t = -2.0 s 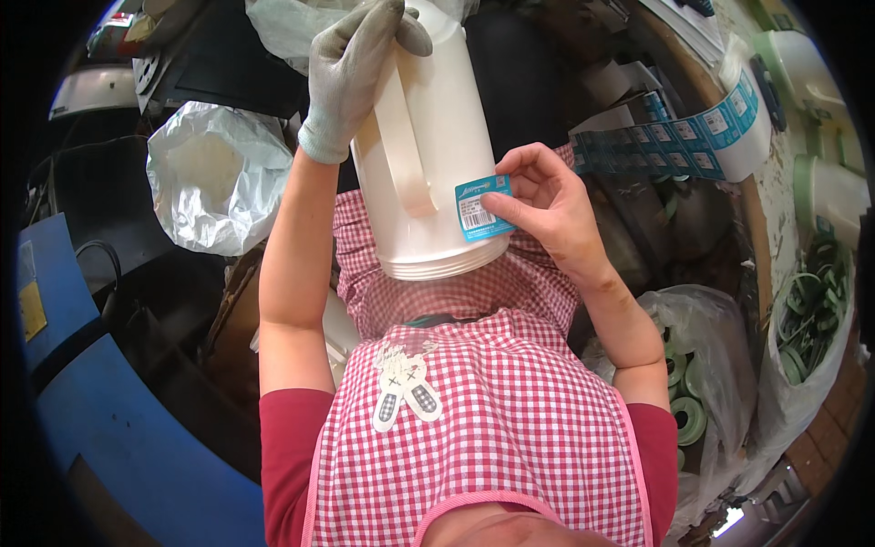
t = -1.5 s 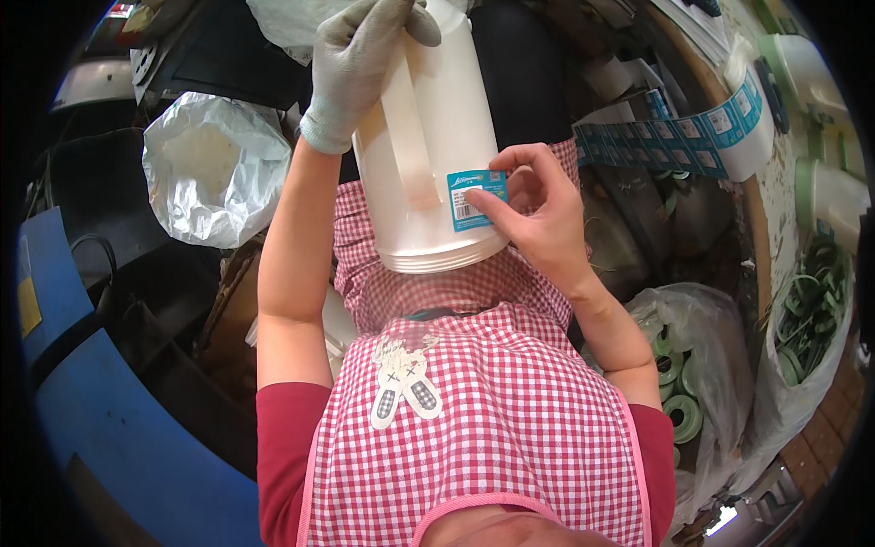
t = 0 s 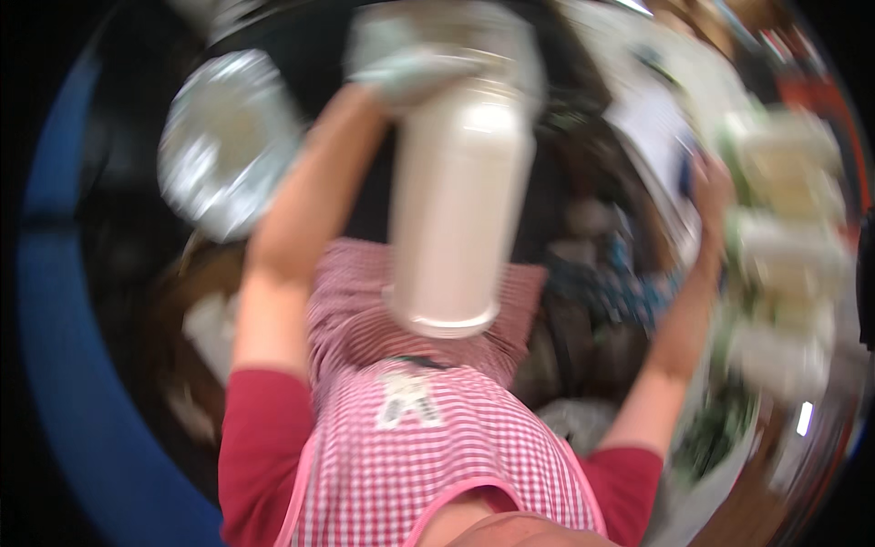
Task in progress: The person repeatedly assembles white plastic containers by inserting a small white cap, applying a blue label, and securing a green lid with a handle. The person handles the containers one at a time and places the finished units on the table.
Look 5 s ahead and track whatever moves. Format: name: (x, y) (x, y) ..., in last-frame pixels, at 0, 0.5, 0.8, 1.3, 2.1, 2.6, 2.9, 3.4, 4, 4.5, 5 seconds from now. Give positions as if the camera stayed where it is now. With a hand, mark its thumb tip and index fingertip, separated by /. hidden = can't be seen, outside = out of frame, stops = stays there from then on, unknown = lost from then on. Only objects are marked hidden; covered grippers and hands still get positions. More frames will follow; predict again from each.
white plastic jug body: (455, 205) (445, 227) (439, 220) (438, 223) (451, 219) (442, 215) (439, 211) (463, 98) outside hidden hidden
white plastic jug body: hidden hidden hidden hidden hidden hidden hidden hidden hidden (561, 166) (471, 108)
small clear logo sticker: hidden hidden (671, 152) (676, 164) (460, 192) (446, 193) (432, 213) hidden hidden hidden hidden
left hand: (479, 71)/(478, 70) (464, 91)/(464, 88) (472, 87)/(459, 89) (470, 87)/(456, 93) (434, 176)/(438, 181) (370, 134)/(361, 119) (478, 64)/(440, 55) (302, 205)/(329, 169) (242, 159)/(352, 129) unknown
right hand: (696, 156)/(698, 160) (691, 160)/(693, 157) (674, 152)/(678, 161) (677, 167)/(681, 170) (487, 193)/(499, 197) (580, 178)/(605, 183) (653, 176)/(652, 177) (654, 66)/(630, 52) unknown

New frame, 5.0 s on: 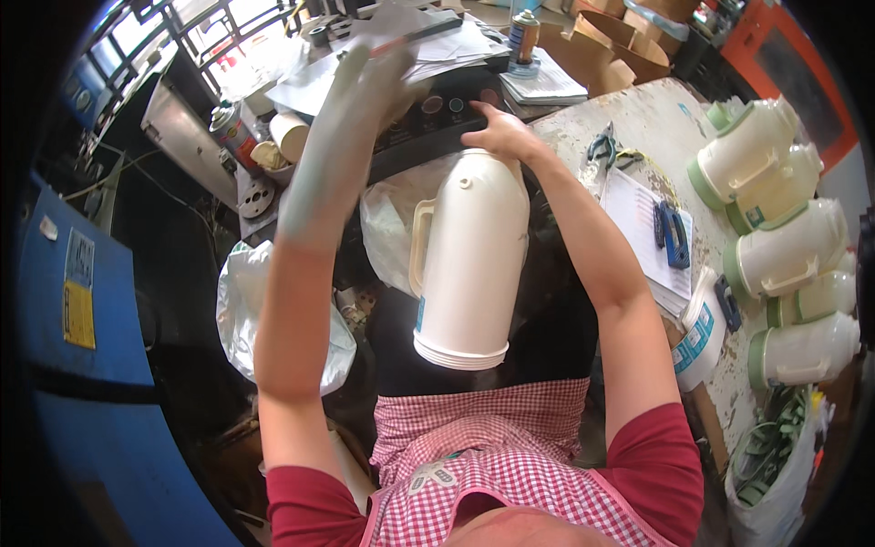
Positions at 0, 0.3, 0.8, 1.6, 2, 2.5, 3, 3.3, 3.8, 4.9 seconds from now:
white plastic jug body: (472, 260) (477, 253) (437, 290) (471, 361) (493, 407) (471, 402) (481, 427) (485, 419) (488, 407) (422, 404)
round green lid: hidden hidden hidden outside (563, 317) (470, 295) (480, 341) (478, 337) (508, 318) (506, 356)
left hand: (422, 100)/(411, 44) (380, 342)/(398, 355) (341, 224)/(330, 186) (414, 231)/(445, 238) (424, 285)/(476, 267) (353, 302)/(387, 225) (442, 434)/(426, 315) (465, 400)/(436, 316) (468, 289)/(466, 284) (405, 386)/(387, 348)
right hand: (465, 140)/(475, 103) (462, 135)/(465, 116) (638, 427)/(663, 408) (655, 540)/(667, 538) (596, 399)/(627, 304) (580, 270)/(511, 232) (498, 411)/(534, 318) (492, 390)/(529, 328) (501, 361)/(527, 298) (539, 384)/(539, 382)

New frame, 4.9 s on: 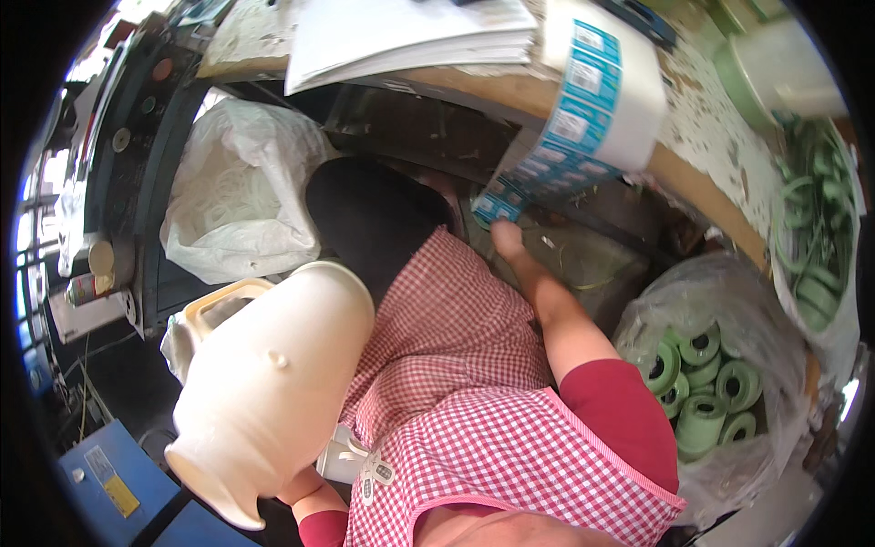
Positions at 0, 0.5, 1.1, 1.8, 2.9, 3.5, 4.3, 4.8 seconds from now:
white plastic jug body: (273, 390) (271, 381) (246, 398) (253, 435) (250, 445) (172, 320) hidden hidden
green U-shaped handle: hidden hidden (584, 253) (119, 296) (202, 275) (182, 539) hidden hidden
left hand: (226, 397)/(211, 366) (219, 404)/(219, 376) (172, 371)/(195, 328) (170, 397)/(162, 355) (213, 346)/(215, 310) (104, 450)/(81, 397) (393, 493)/(391, 499) (379, 499)/(381, 507)
right hand: (495, 228)/(494, 225) (499, 229)/(498, 221) (540, 155)/(521, 133) (167, 276)/(162, 302) (253, 228)/(243, 223) (254, 122)/(269, 153) unknown

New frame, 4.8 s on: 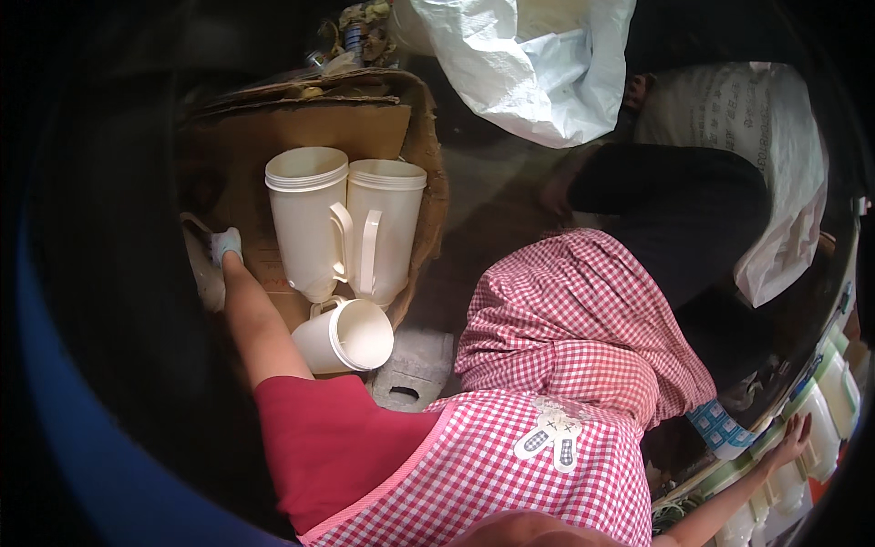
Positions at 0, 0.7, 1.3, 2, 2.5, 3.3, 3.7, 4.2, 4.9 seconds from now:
white plastic jug body: (205, 267) (260, 206) hidden hidden hidden (814, 469) (818, 455) (817, 445) (744, 372)
small white ring cap: hidden hidden hidden hidden (784, 185) (801, 431) hidden hidden hidden
left hand: (230, 227)/(217, 233) (249, 290)/(247, 279) (831, 418)/(843, 393) unknown
right hand: (803, 421)/(807, 415) (804, 355)/(812, 340) unknown

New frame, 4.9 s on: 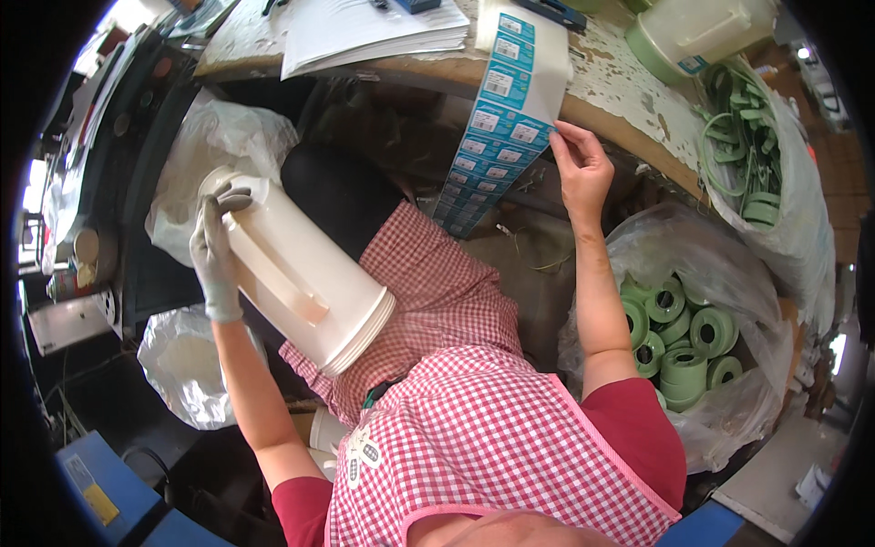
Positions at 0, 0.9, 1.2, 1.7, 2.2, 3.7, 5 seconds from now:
white plastic jug body: (298, 271) (291, 284) (293, 284) (285, 295) (291, 280) (280, 271) (118, 243)
blue barcode label: (530, 133) (350, 302) (350, 306) hidden hidden hidden hidden
small clear logo sticker: hidden hidden hidden hidden outside (261, 251) hidden
left hand: (203, 201)/(238, 198) (197, 222)/(241, 220) (197, 223)/(241, 218) (172, 226)/(182, 210) (200, 180)/(208, 188) (233, 268)/(216, 242) (170, 386)/(175, 330)
right hand: (552, 136)/(557, 124) (350, 294)/(348, 271) (354, 299)/(353, 274) (309, 274)/(303, 275) outside (270, 235)/(292, 231) (85, 85)/(96, 72)

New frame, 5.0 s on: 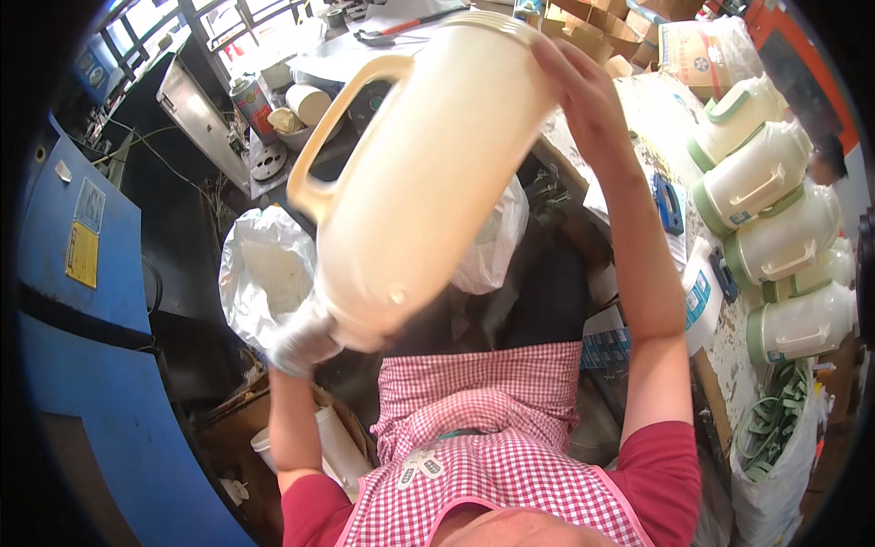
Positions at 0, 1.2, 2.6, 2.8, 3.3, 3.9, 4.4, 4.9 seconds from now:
white plastic jug body: hidden (492, 234) (445, 291) (461, 315) (453, 349) (440, 347) (449, 337) (465, 335)
blue barcode label: hidden (428, 289) (422, 194) (409, 247) (415, 356) (404, 354) (411, 336) (434, 304)
round green lid: hidden hidden (602, 544) (687, 450) (448, 182) (422, 257) (438, 255) (471, 236)
left hand: (326, 307)/(355, 267) outside (425, 161)/(446, 160) (432, 218)/(431, 183) (329, 232)/(387, 199) (393, 369)/(363, 232) (431, 308)/(392, 231) (400, 223)/(426, 208)
right hand: (537, 50)/(529, 41) (522, 120)/(524, 94) (613, 526)/(618, 532) (688, 457)/(715, 445) (559, 185)/(498, 163) (471, 335)/(475, 210) (452, 307)/(477, 228) (473, 277)/(505, 204)

